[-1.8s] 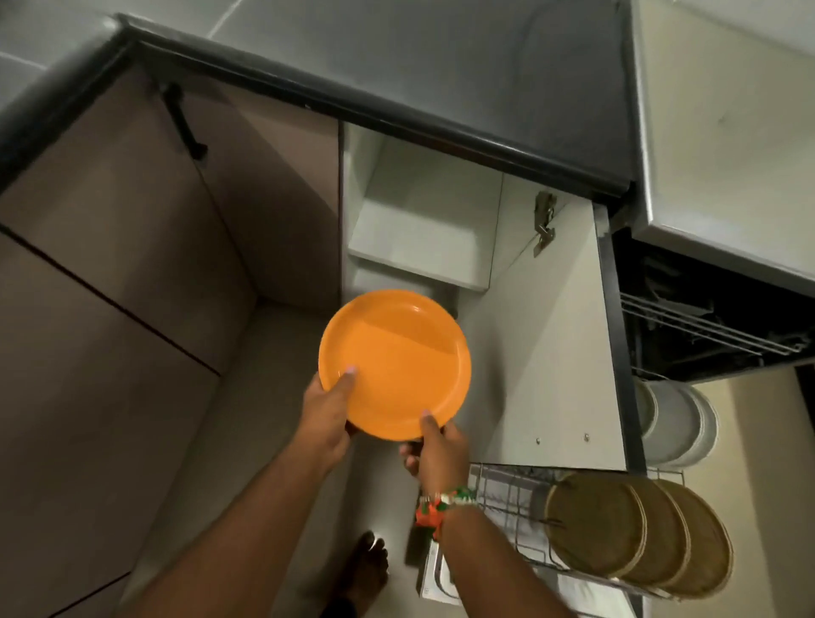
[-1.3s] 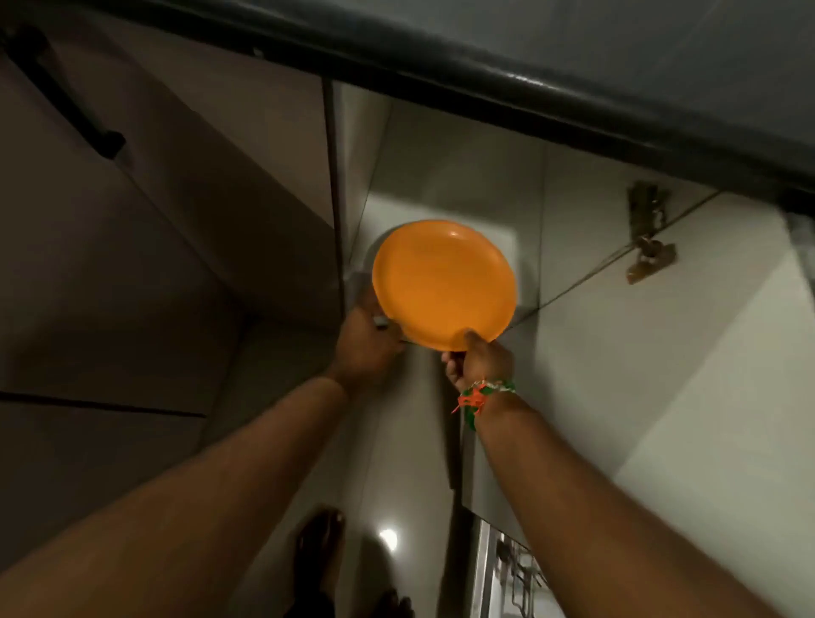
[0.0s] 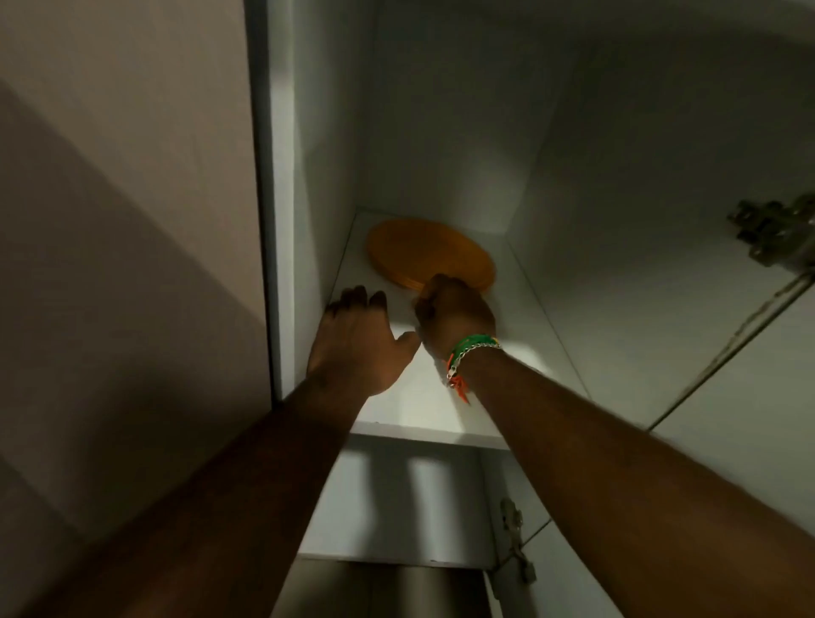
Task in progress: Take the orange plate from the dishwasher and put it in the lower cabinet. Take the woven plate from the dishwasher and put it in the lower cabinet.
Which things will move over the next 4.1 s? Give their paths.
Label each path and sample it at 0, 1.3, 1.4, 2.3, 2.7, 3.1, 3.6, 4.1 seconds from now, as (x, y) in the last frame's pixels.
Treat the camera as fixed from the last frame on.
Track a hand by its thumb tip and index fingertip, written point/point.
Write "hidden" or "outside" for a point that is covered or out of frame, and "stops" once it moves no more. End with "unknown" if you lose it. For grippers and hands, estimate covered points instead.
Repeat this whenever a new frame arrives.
orange plate: (430, 256) (440, 233) stops
left hand: (415, 331)/(381, 296) (406, 361)/(394, 325) (408, 394)/(393, 350) unknown
right hand: (418, 298)/(427, 298) (424, 357)/(423, 324) (429, 388)/(431, 348) unknown

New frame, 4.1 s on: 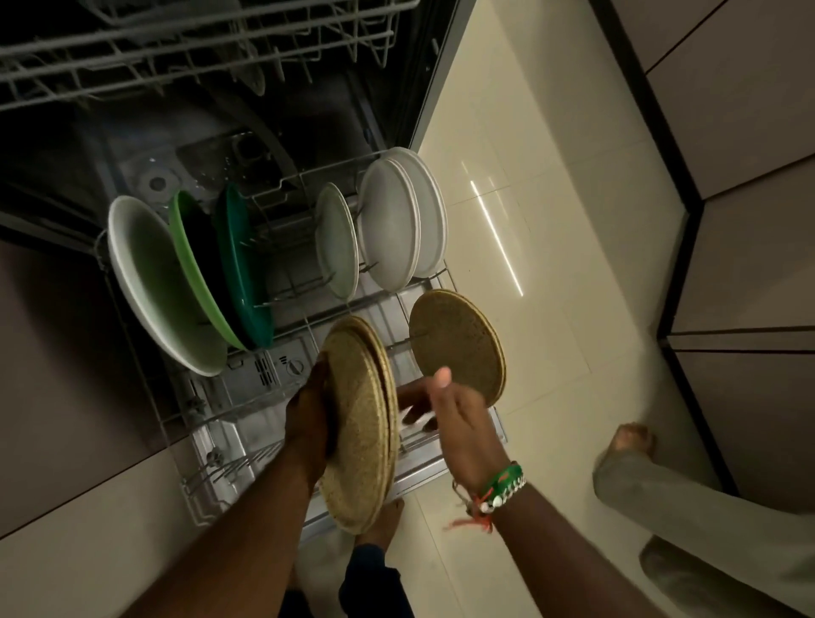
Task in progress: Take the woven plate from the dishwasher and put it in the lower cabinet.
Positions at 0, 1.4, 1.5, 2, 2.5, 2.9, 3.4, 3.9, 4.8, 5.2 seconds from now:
tan woven plate: (353, 427) (291, 540) (247, 593) outside outside outside outside outside outside outside
left hand: (328, 356)/(343, 371) (205, 484)/(214, 486) (170, 537)/(180, 527) outside outside outside outside outside outside outside
right hand: (446, 358)/(415, 378) (333, 503)/(343, 481) (286, 542)/(314, 510) outside outside outside outside outside outside outside

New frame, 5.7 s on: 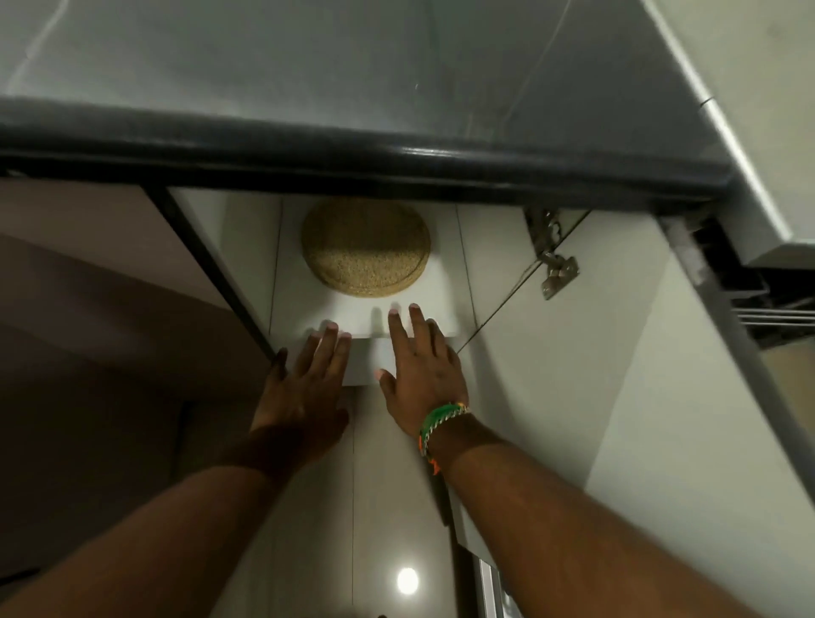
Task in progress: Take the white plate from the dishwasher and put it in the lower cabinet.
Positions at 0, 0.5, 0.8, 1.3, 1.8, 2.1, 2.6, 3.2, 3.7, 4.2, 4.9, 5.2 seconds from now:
small white plate: (674, 427) (674, 427) (674, 427) (674, 427) (696, 431) (740, 466) (699, 476) (741, 505) outside outside outside outside
white rimmed plate: (738, 427) (738, 427) (738, 427) (738, 427) (738, 427) (738, 427) (780, 422) (747, 517) hidden hidden hidden hidden
white rimmed plate: (773, 425) (773, 425) (773, 425) (773, 425) (773, 425) (773, 425) (773, 425) (751, 418) outside hidden hidden hidden
left hand: (354, 399)/(345, 325) (468, 615)/outside outside (706, 601)/(713, 606) (710, 492)/(722, 504) (700, 444)/(690, 461) (691, 436)/(674, 438) (734, 445)/(688, 451) (755, 457)/(682, 468) (767, 557)/(703, 539) outside outside
right hand: (380, 368)/(395, 309) outside outside (780, 541)/(771, 524) (710, 448)/(709, 444) outside (800, 441)/(806, 432) (771, 442)/(773, 428) outside outside outside outside

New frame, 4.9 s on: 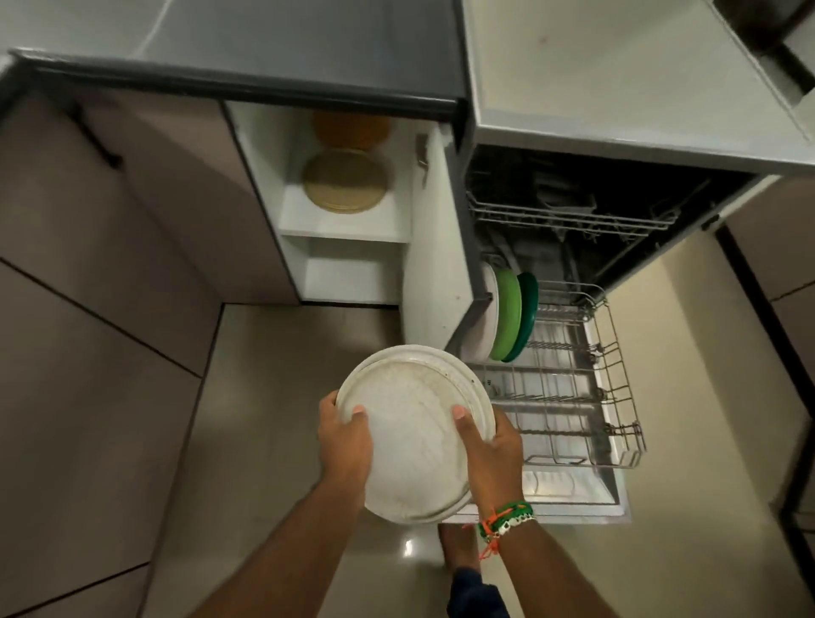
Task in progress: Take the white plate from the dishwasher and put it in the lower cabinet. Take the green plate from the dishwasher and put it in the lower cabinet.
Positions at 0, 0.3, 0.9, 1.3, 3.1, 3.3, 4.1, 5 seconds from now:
small white plate: (411, 440) (317, 397) (323, 299) (337, 302) (340, 244) (340, 244) (340, 244) hidden
left hand: (353, 410)/(342, 392) (270, 380)/(261, 365) (292, 314)/(288, 304) (315, 307)/(309, 298) (361, 270)/(353, 261) (362, 260)/(353, 248) (369, 268)/(354, 246) (325, 343)/(323, 341)
right hand: (451, 408)/(455, 401) (366, 378)/(373, 373) (359, 326)/(362, 333) (361, 309)/(370, 318) (356, 296)/(377, 274) (355, 295)/(376, 273) (356, 297)/(376, 275) (335, 361)/(346, 367)

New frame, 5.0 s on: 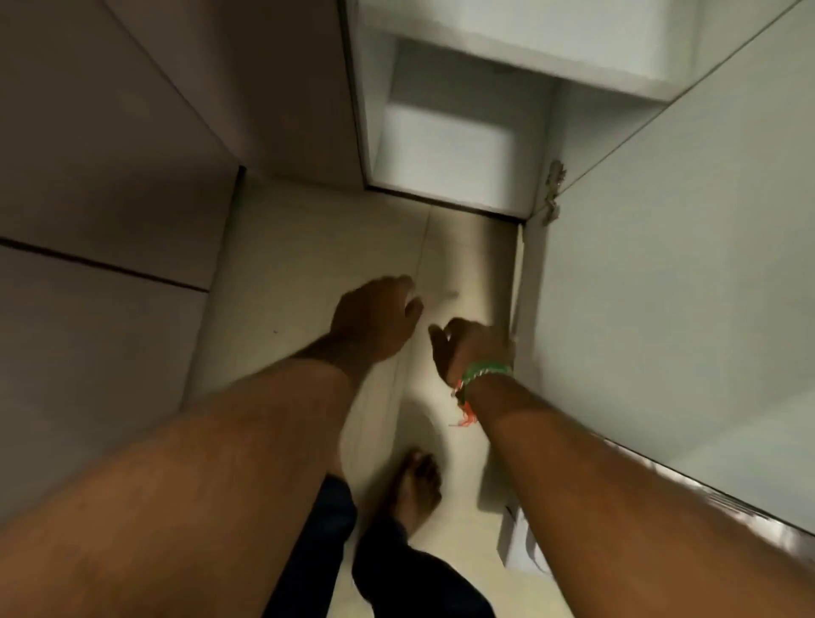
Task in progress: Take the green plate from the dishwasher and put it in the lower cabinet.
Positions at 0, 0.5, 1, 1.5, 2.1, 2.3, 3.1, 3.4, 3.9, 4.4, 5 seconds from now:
light green plate: hidden hidden outside outside outside outside (812, 319) (793, 316) outside outside hidden
left hand: (422, 302)/(415, 293) outside outside/(734, 471) outside outside outside outside outside outside outside unknown
right hand: (435, 335)/(448, 341) (634, 582)/(645, 493) outside outside outside outside outside outside outside outside unknown

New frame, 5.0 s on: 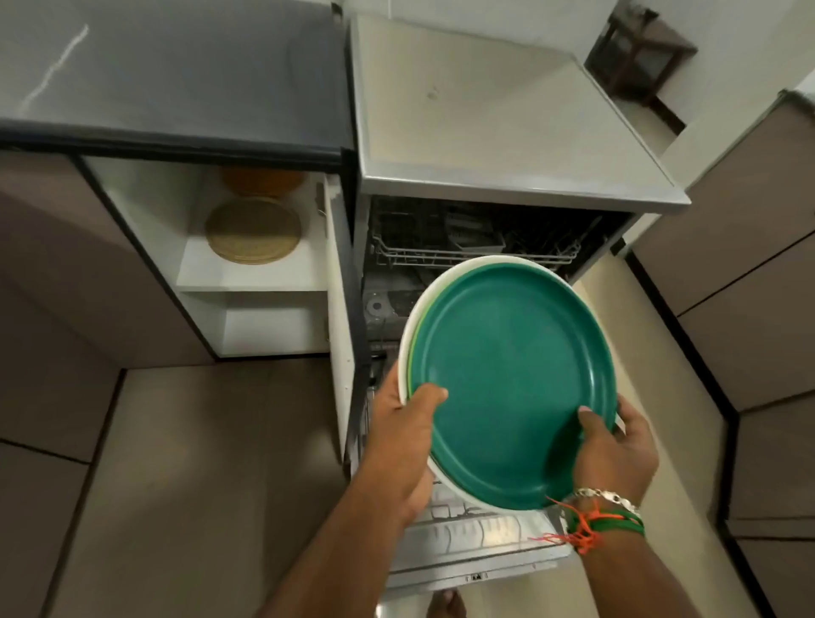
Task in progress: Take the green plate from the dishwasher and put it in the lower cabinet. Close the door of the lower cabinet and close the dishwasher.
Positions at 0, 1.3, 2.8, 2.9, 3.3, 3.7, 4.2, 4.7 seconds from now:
dark green plate: (512, 385) (245, 392) (261, 306) (258, 306) stops
left hand: (443, 394)/(444, 360) (215, 399)/(204, 390) unknown
right hand: (581, 408)/(617, 387) (286, 420)/(291, 432) (290, 333)/(291, 327) (285, 334)/(288, 328) (268, 344)/(271, 315) (247, 330)/(252, 296) (223, 265)/(230, 222) (176, 158)/(177, 120)

